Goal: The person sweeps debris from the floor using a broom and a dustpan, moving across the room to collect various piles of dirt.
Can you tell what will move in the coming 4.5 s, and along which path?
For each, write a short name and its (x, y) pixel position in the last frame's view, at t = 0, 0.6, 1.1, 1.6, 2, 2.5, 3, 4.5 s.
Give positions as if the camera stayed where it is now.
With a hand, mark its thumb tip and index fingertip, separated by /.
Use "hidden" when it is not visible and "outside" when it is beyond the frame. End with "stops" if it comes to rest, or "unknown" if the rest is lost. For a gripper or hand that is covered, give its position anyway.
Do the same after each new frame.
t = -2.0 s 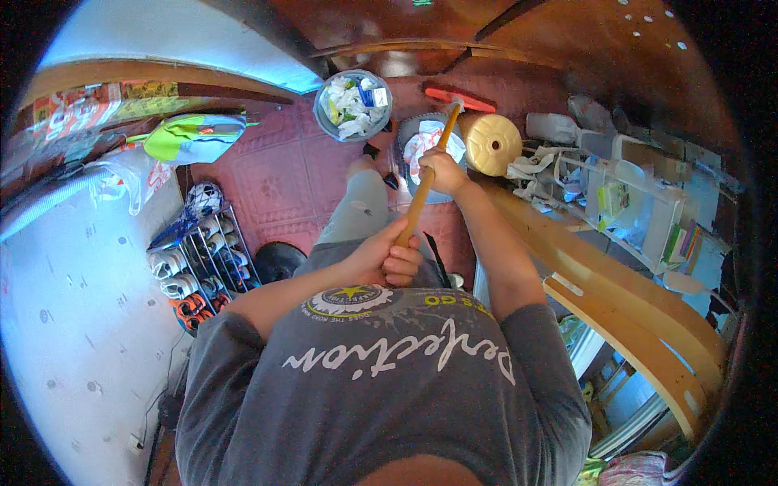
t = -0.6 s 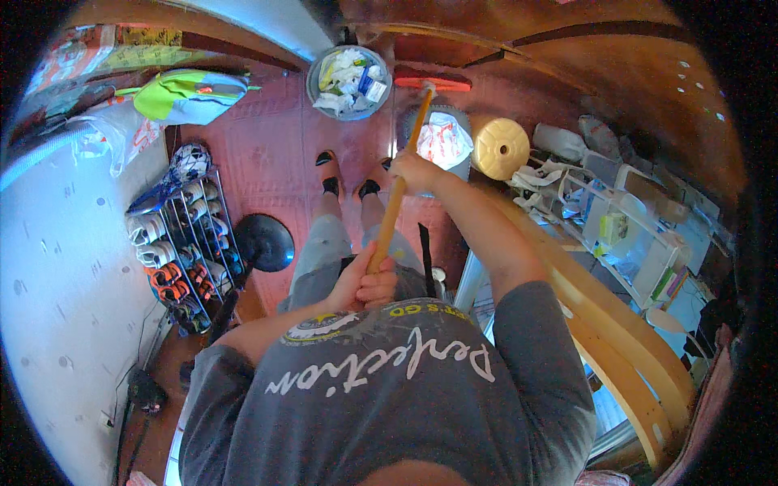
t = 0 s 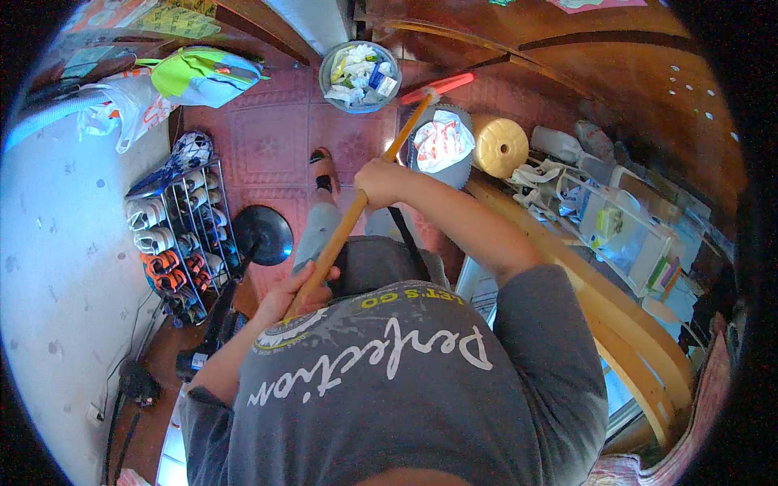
red broom with yellow handle: (385, 158) (324, 177) (312, 175) (344, 196) (377, 238) (292, 211) (251, 168) (433, 299)
left hand: (310, 256)/(328, 277) (241, 270)/(250, 281) (240, 255)/(246, 268) (347, 254)/(344, 261) (399, 287)/(391, 297) (296, 282)/(285, 289) (228, 232)/(221, 235) (376, 348)/(376, 342)
right hand: (372, 201)/(369, 195) (303, 223)/(305, 217) (298, 207)/(295, 202) (330, 192)/(335, 187) (357, 225)/(357, 220) (278, 209)/(279, 202) (254, 164)/(257, 159) (403, 263)/(404, 267)

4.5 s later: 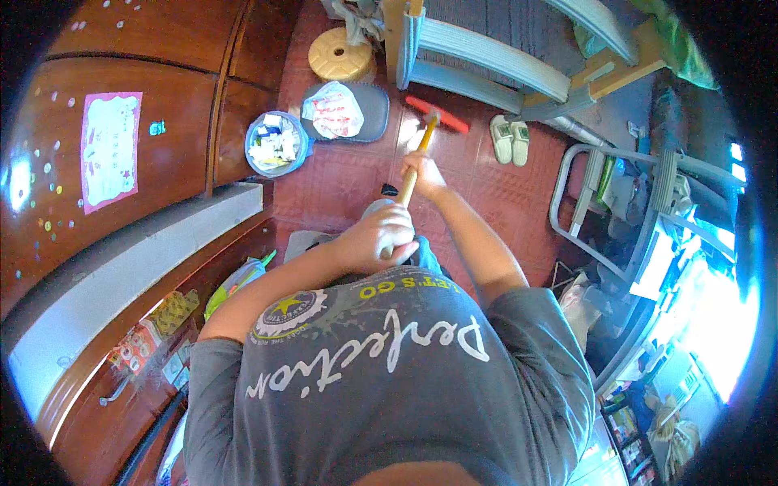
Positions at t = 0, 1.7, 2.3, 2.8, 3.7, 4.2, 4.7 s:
red broom with yellow handle: (419, 153) (393, 243) (383, 282) (368, 272) (359, 254) (330, 243) (323, 250)
left hand: (412, 248)/(398, 247) (324, 302)/(316, 292) (310, 309)/(298, 305) (283, 316)/(269, 310) (257, 317)/(245, 314) (244, 306)/(248, 321) (267, 326)/(267, 336)
right hand: (402, 175)/(407, 174) (359, 247)/(363, 249) (364, 267)/(369, 268) (321, 252)/(326, 257) (311, 243)/(318, 247) (292, 250)/(300, 247) (301, 258)/(302, 254)

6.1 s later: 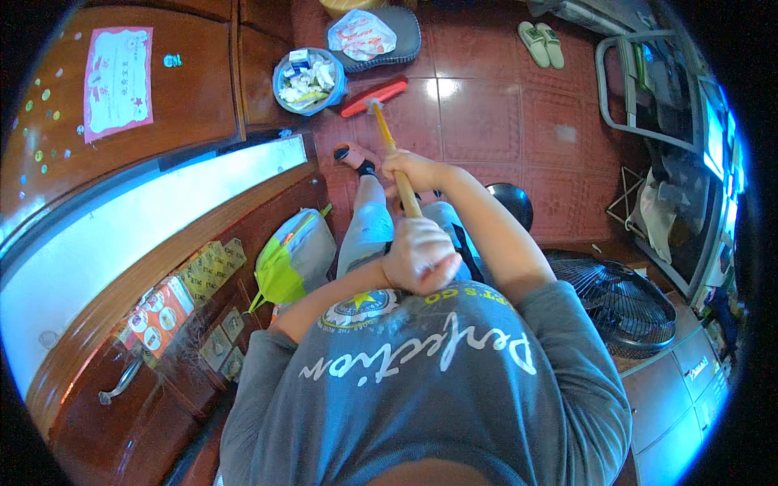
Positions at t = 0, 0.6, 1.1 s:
red broom with yellow handle: (390, 146) (364, 163) (466, 144)
left hand: (450, 254)/(438, 256) (410, 250)/(404, 259) (500, 264)/(485, 268)
right hand: (389, 196)/(394, 178) (359, 205)/(369, 192) (434, 167)/(448, 166)

